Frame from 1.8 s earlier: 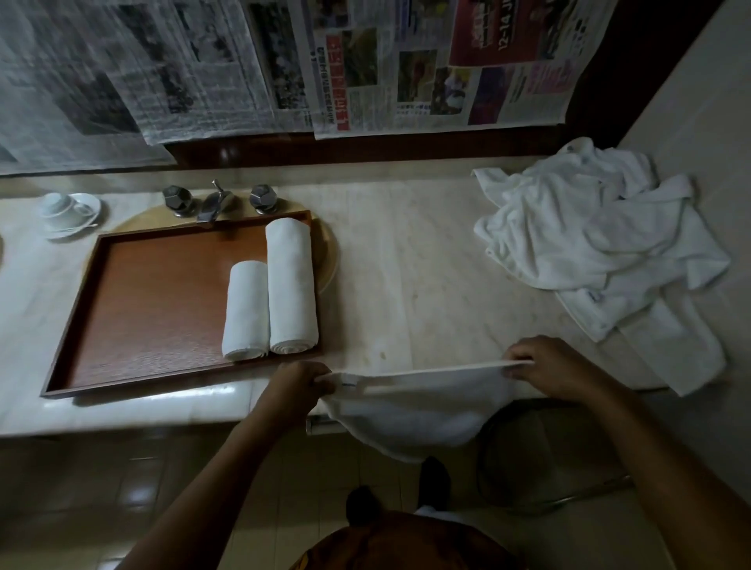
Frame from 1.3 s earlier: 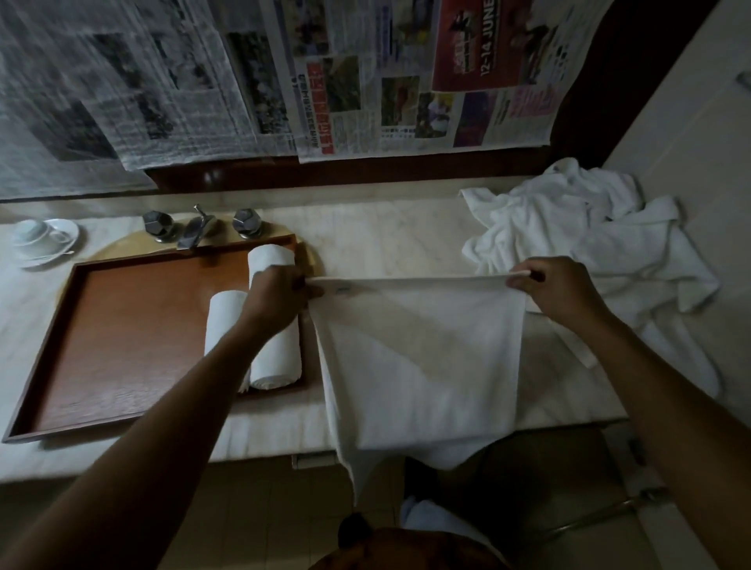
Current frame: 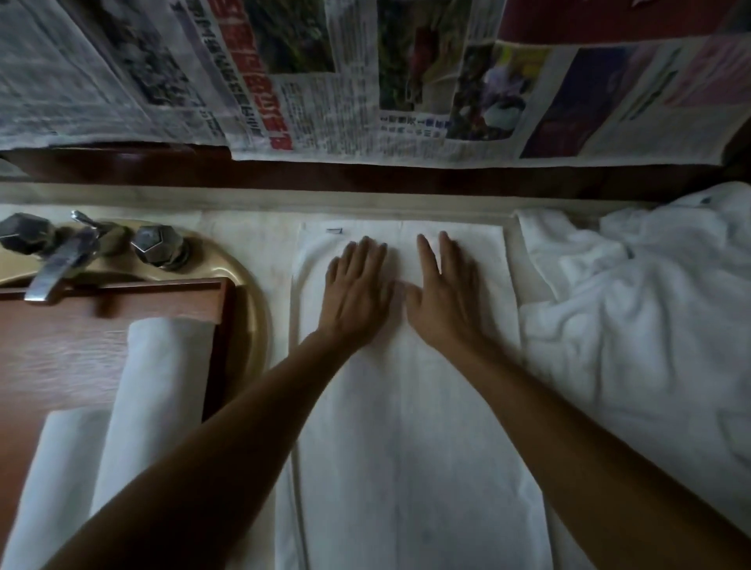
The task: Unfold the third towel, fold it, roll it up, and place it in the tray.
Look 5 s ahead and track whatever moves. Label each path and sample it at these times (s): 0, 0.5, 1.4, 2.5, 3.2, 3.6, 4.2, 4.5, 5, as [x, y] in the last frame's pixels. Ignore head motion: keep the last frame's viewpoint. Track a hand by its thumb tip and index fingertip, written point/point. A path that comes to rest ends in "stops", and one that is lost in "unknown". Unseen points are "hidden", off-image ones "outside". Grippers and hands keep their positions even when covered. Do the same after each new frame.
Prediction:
white hand towel: [408, 394] [408, 406] [404, 450] [397, 473] [402, 473] [403, 464] [404, 450] [404, 450] [401, 433]
left hand: [389, 276]/[376, 244] [385, 352]/[377, 310] outside/[270, 527] outside outside outside/[313, 559] [403, 540]/[391, 484] [505, 484]/[488, 439] [562, 482]/[515, 443]
right hand: [410, 285]/[428, 243] [418, 348]/[427, 308] [459, 560]/[487, 496] outside/[455, 526] outside/[457, 555] outside/[453, 532] [482, 449]/[488, 416] [505, 291]/[515, 274] [494, 258]/[501, 253]

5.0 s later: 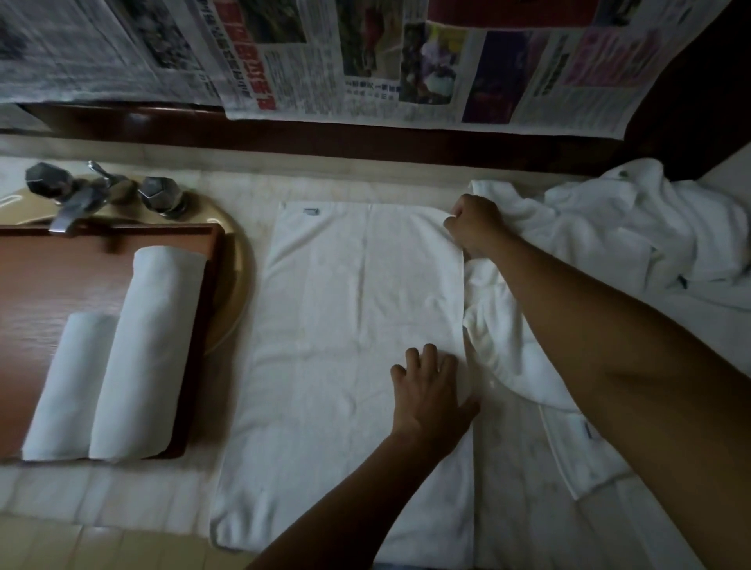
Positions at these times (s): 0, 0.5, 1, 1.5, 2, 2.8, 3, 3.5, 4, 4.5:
white hand towel: [358, 358] [373, 369] [353, 374] [339, 373] [336, 369] [337, 366] [336, 368] [330, 386] [324, 379] [320, 379]
left hand: [480, 392]/[449, 366] [463, 383]/[464, 389] [309, 360]/[326, 373] [286, 369]/[285, 380] [278, 371]/[270, 384] [281, 376]/[276, 386] [280, 377]/[272, 388] [276, 378]/[274, 389] [260, 417]/[260, 437] [267, 420]/[254, 435]
right hand: [448, 219]/[456, 217] [469, 190]/[464, 190] [337, 189]/[344, 185] [315, 213]/[321, 215] [319, 211]/[325, 207] [314, 273]/[308, 245] [314, 272]/[309, 244] [302, 337]/[299, 299] [301, 328]/[297, 292] [284, 368]/[281, 324]

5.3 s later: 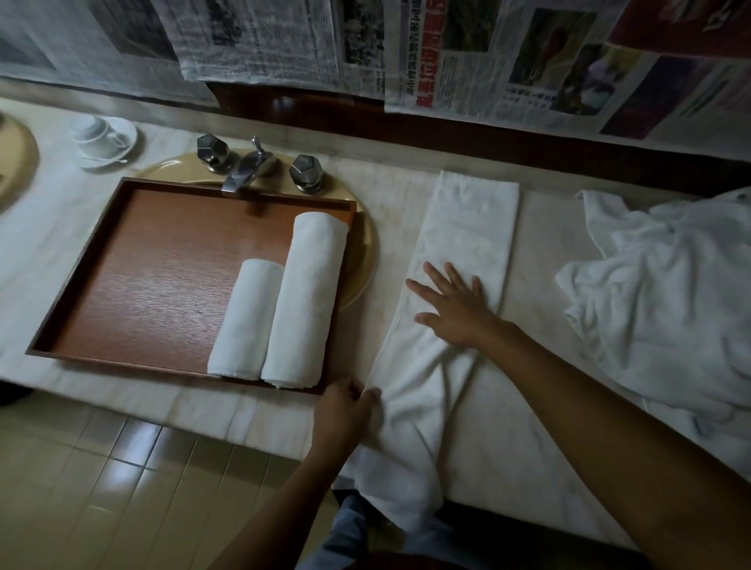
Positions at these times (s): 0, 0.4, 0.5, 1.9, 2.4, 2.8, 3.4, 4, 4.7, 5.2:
white hand towel: [432, 341] [430, 337] [429, 339] [456, 343] [461, 346] [464, 347] [465, 343] [463, 339] [456, 344] [453, 350]
left hand: [377, 387]/[365, 403] [379, 388]/[374, 398] [391, 400]/[388, 413] [402, 431]/[394, 435] [395, 434]/[391, 440] [401, 447]/[395, 452] [411, 439]/[396, 416] [457, 362]/[449, 322] [427, 314]/[415, 279] [436, 251]/[426, 219]
right hand: [415, 313]/[410, 279] [408, 348]/[399, 311] [412, 340]/[400, 303] [476, 434]/[494, 441] [481, 453]/[509, 444] [490, 450]/[506, 452] [499, 441]/[518, 421] [475, 349]/[488, 315] [485, 326]/[504, 302] [489, 271]/[508, 247]

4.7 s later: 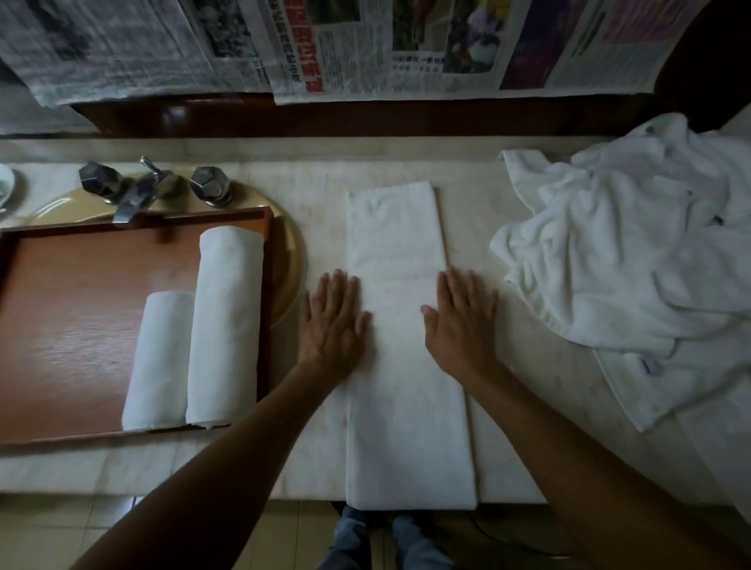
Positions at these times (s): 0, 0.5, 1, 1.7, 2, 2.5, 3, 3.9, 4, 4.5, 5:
white hand towel: [402, 335] [402, 341] [405, 336] [407, 318] [401, 311] [406, 320] [410, 328] stops
left hand: [366, 311]/[348, 277] [365, 243]/[349, 211] [368, 243]/[349, 213] [383, 233]/[372, 204] [368, 285]/[361, 251] [374, 372]/[364, 328] [360, 451]/[352, 404] [364, 480]/[367, 477] [364, 475]/[364, 473] [358, 492]/[379, 491] [365, 491]/[384, 479]
right hand: [427, 311]/[444, 282] [423, 252]/[439, 224] [418, 240]/[437, 210] [399, 229]/[405, 205] [413, 275]/[422, 242] [444, 370]/[460, 330] [467, 445]/[468, 406] [447, 483]/[449, 465] [447, 477]/[452, 465] [449, 488]/[428, 477] [455, 496]/[430, 479]

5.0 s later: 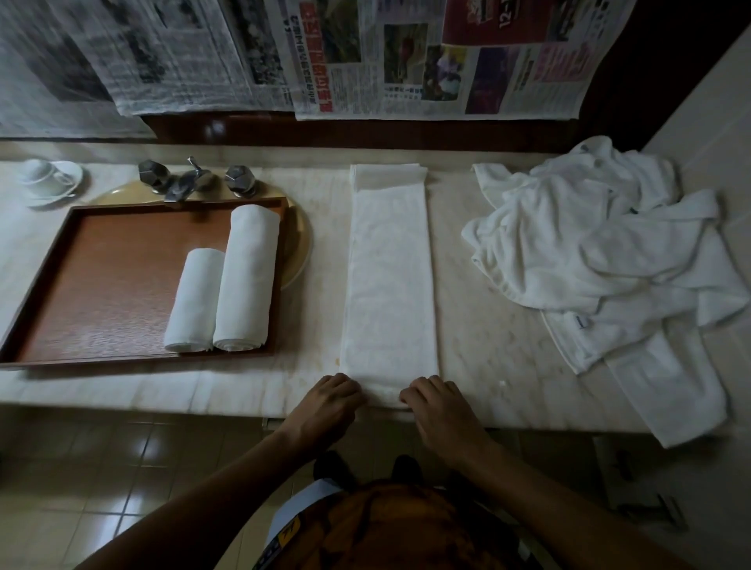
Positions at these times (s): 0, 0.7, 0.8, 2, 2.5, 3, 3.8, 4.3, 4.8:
left hand: [350, 413]/[366, 402] [348, 382]/[352, 373] [348, 380]/[351, 377] [357, 368]/[357, 362] [346, 405]/[369, 353] [353, 385]/[358, 379] [349, 393]/[371, 343] [356, 394]/[369, 364] [355, 364]/[356, 369]
right hand: [423, 418]/[404, 404] [416, 386]/[414, 370] [416, 386]/[411, 374] [400, 414]/[389, 378] [407, 385]/[391, 360] [395, 378]/[393, 372] [401, 388]/[396, 351] [411, 393]/[388, 362] [403, 373]/[392, 358]

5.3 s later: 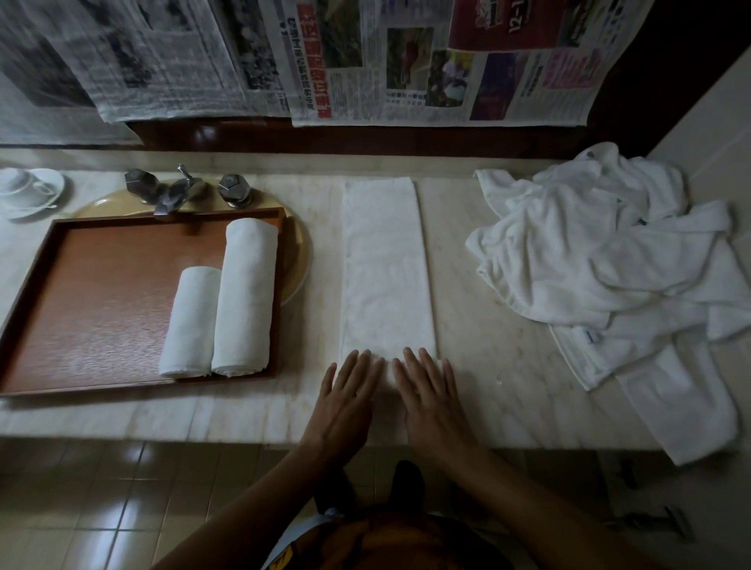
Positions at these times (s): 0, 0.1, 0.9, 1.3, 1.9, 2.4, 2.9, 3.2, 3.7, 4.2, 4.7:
white hand towel: [387, 289] [386, 286] [386, 313] [388, 306] [387, 297] [387, 335] [389, 325] [388, 320] [393, 340] stops
left hand: [366, 410]/[377, 362] [366, 393]/[374, 349] [369, 395]/[363, 387] [369, 377]/[357, 373] [375, 383]/[371, 345] [374, 406]/[366, 395] [367, 370]/[351, 365] [380, 395]/[379, 348] [383, 408]/[379, 380] [384, 404]/[384, 370] [384, 401]/[381, 370]
right hand: [408, 405]/[399, 363] [409, 394]/[399, 353] [403, 398]/[403, 383] [406, 430]/[388, 392] [400, 378]/[392, 347] [397, 408]/[394, 386] [413, 429]/[394, 378] [409, 402]/[394, 357] [403, 385]/[401, 376] [369, 303]/[356, 279] [410, 412]/[406, 364]

